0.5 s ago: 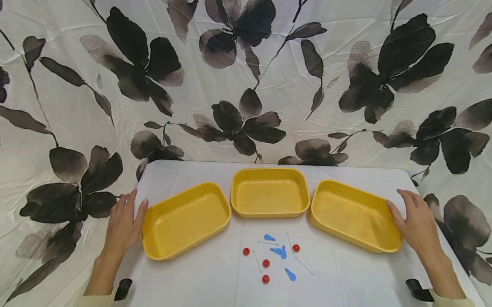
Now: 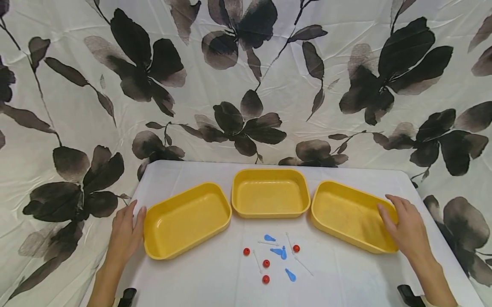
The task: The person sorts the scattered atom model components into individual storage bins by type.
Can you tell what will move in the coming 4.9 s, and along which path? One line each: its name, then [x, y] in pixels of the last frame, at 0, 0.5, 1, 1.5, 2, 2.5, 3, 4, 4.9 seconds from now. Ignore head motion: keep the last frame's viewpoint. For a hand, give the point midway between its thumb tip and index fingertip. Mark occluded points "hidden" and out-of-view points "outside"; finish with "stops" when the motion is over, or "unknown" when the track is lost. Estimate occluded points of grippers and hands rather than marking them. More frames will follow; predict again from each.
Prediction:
red atom ball: [297, 248] [297, 248] [297, 248] [297, 248] [297, 248] [297, 248] [297, 248] [291, 236] [272, 216]
right hand: [373, 201] [357, 201] [342, 206] [330, 208] [313, 215] [295, 228] [286, 241] [279, 237] [261, 219]

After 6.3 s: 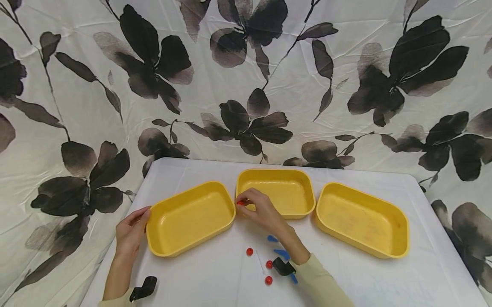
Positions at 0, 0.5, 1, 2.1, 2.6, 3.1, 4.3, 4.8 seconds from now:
red atom ball: [242, 203] [227, 205] [221, 206] [213, 218] [215, 214] hidden [230, 218] [230, 218]
right hand: [230, 205] [217, 207] [211, 211] [208, 223] [208, 220] [210, 217] [235, 231] [242, 244]

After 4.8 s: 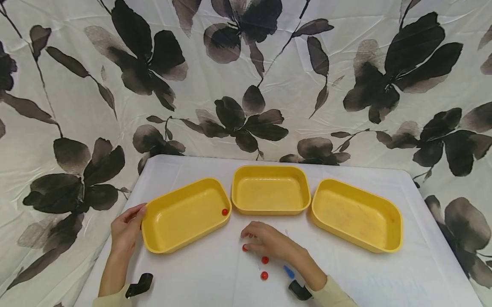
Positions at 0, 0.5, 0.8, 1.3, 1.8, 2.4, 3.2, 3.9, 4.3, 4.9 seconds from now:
red atom ball: [245, 247] [246, 248] [245, 247] [242, 236] [237, 223] [227, 211] [217, 207] [209, 210] [207, 212] [207, 213]
right hand: [237, 241] [236, 250] [236, 249] [233, 239] [229, 225] [219, 213] [208, 209] [202, 214] [202, 216] [203, 220]

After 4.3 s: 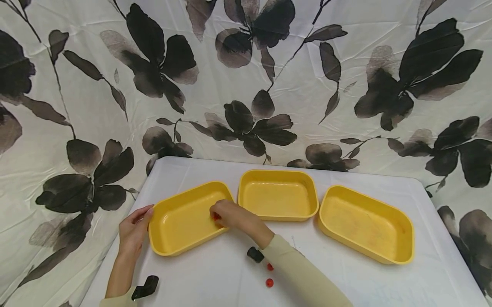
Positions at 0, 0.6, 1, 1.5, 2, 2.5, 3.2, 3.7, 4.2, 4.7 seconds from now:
red atom ball: [217, 217] [217, 219] [208, 229] [192, 245] stops
right hand: [208, 220] [209, 223] [209, 222] [210, 218] [217, 219] [227, 220] [240, 232] [250, 246] [260, 261] [261, 269]

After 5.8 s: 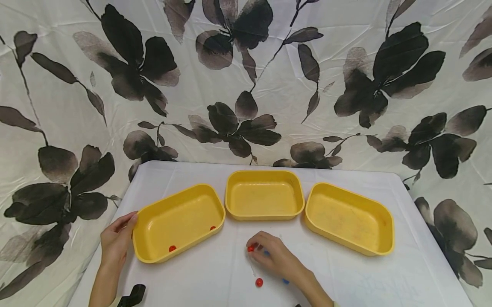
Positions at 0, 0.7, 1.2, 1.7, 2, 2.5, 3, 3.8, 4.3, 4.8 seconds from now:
red atom ball: [251, 248] [235, 232] [226, 223] [216, 218] [211, 217] [203, 222] [202, 225] hidden hidden hidden
right hand: [241, 250] [226, 234] [217, 225] [207, 220] [202, 218] [195, 223] stops

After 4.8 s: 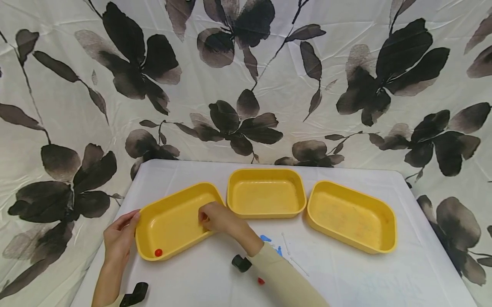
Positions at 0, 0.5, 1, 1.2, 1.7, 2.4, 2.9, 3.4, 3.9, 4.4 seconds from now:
right hand: [197, 222] [198, 221] [202, 219] [205, 218] [214, 220] [226, 229] [233, 236] [241, 248] [245, 267] [251, 280]

